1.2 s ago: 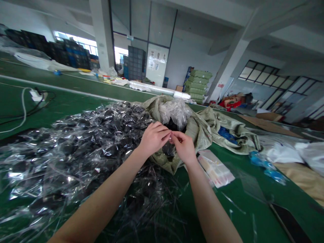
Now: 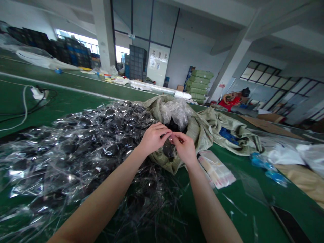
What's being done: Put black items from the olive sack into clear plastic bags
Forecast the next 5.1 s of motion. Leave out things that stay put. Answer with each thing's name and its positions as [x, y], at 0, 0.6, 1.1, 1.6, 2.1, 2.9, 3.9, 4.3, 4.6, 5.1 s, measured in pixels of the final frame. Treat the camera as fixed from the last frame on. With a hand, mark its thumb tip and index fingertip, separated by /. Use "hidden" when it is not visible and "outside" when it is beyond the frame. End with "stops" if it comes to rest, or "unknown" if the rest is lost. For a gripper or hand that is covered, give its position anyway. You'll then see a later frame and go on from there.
clear bag with a black item inside: [169, 148] [168, 142] [184, 135] [178, 138] [174, 136] [172, 134] [177, 137] [175, 137] stops
left hand: [171, 133]/[172, 134] [158, 120]/[158, 123] [167, 132]/[167, 130] [172, 130]/[173, 132] [169, 126]/[169, 128] [167, 125]/[166, 127] [171, 128]/[171, 131] [169, 129]/[169, 128] [169, 131]/[169, 129] [168, 131]/[167, 131]
right hand: [172, 136]/[169, 135] [177, 133]/[175, 133] [197, 127]/[195, 127] [194, 127]/[193, 126] [186, 130]/[186, 131] [181, 133]/[181, 134] [187, 129]/[188, 130] [187, 131]/[187, 128] [187, 132]/[187, 132] [187, 135]/[188, 138]

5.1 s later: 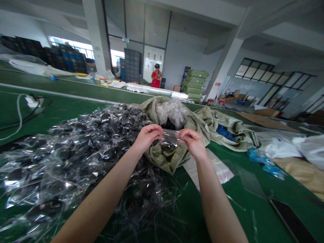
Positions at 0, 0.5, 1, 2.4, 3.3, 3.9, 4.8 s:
clear bag with a black item inside: [170, 139] [172, 136] [170, 132] [131, 110] hidden hidden hidden
small clear plastic bag: hidden hidden hidden hidden hidden [198, 169] [177, 135]
left hand: [162, 132]/[162, 131] [168, 135]/[164, 130] [166, 131]/[163, 135] [137, 105]/[132, 112] unknown
right hand: [181, 134]/[182, 137] [182, 134]/[182, 139] [186, 128]/[178, 125] [195, 163]/[197, 162] [199, 168]/[195, 169] [203, 166]/[200, 167] [189, 130]/[191, 124]

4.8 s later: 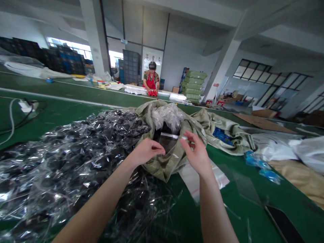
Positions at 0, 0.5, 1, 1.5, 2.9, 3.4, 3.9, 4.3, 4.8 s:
small clear plastic bag: [170, 144] [171, 141] [173, 145] [169, 147] [171, 149] [167, 150] [167, 146] stops
left hand: [165, 153]/[166, 155] [165, 149]/[162, 150] [165, 150]/[167, 148] [160, 141]/[159, 138] [174, 160]/[172, 145] [166, 152]/[164, 155] [167, 145]/[159, 152] [168, 147]/[164, 152] [169, 149]/[168, 150]
right hand: [182, 139]/[185, 132] [185, 137]/[185, 146] [181, 142]/[180, 148] [181, 146]/[180, 150] [179, 140]/[179, 148] [175, 147]/[173, 139] [175, 146]/[175, 147] stops

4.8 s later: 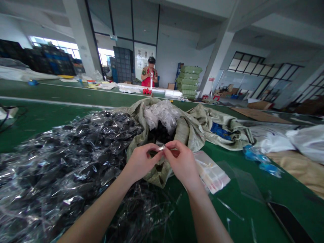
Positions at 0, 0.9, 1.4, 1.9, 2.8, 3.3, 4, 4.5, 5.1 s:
small clear plastic bag: [159, 150] [158, 142] [149, 146] [144, 141] [147, 146] [149, 148] [151, 148] [152, 147] [152, 140]
left hand: [163, 153]/[162, 152] [153, 148]/[152, 150] [143, 140]/[141, 143] [140, 139]/[139, 142] [145, 142]/[143, 146] [147, 142]/[144, 148] [149, 145]/[147, 149] stops
right hand: [166, 148]/[166, 148] [166, 151]/[170, 163] [167, 141]/[169, 149] unknown

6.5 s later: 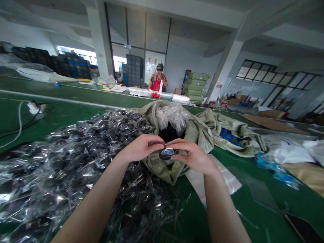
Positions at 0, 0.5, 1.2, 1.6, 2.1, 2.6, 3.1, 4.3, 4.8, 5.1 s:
small clear plastic bag: [167, 153] [173, 142] [168, 142] [170, 141] [170, 140] [170, 143] [171, 141] [167, 141] [167, 144] [166, 140]
black oval item: [167, 154] [172, 144] [170, 140] [170, 142] [169, 140] [170, 142] [171, 142] [168, 144] [168, 148] [168, 142]
left hand: [163, 146]/[166, 147] [167, 136]/[164, 141] [163, 133]/[162, 132] [165, 137]/[164, 137] [163, 134]/[163, 134] [164, 134]/[164, 134] [165, 136]/[165, 137] [160, 133]/[161, 137] [158, 133]/[160, 137] [155, 129]/[156, 134]
right hand: [171, 157]/[165, 150] [186, 135]/[183, 130] [181, 137]/[181, 140] [180, 140]/[180, 142] [180, 140]/[180, 142] [180, 139]/[180, 142] [180, 139]/[181, 143] [176, 142]/[176, 145] [174, 143]/[175, 147] [180, 139]/[181, 143]

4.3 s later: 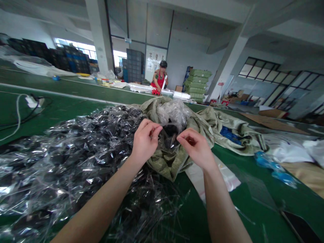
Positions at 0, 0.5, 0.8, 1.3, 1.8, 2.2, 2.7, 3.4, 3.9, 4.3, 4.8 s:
small clear plastic bag: [169, 138] [168, 140] [167, 136] [168, 139] [165, 139] [168, 138] [165, 139] [168, 139] [166, 145] [165, 149] [163, 150]
black oval item: [170, 140] [169, 145] [169, 139] [167, 142] [164, 147] [168, 143] [165, 147] [168, 145] [166, 149] [165, 152] [163, 154]
left hand: [161, 129]/[162, 133] [159, 129]/[161, 133] [156, 126]/[157, 130] [158, 124]/[159, 129] [158, 123]/[158, 129] [159, 123]/[158, 128] [158, 123]/[156, 129] [158, 126]/[157, 130] [167, 135]/[171, 131] [166, 135]/[169, 136] [160, 133]/[161, 135]
right hand: [177, 139]/[177, 142] [176, 140]/[176, 144] [181, 135]/[182, 140] [181, 134]/[182, 138] [176, 136]/[175, 138] [180, 132]/[179, 135] [175, 132]/[175, 136] [180, 130]/[178, 135] [170, 135]/[167, 132] [170, 138]/[164, 136] [168, 138]/[163, 139]

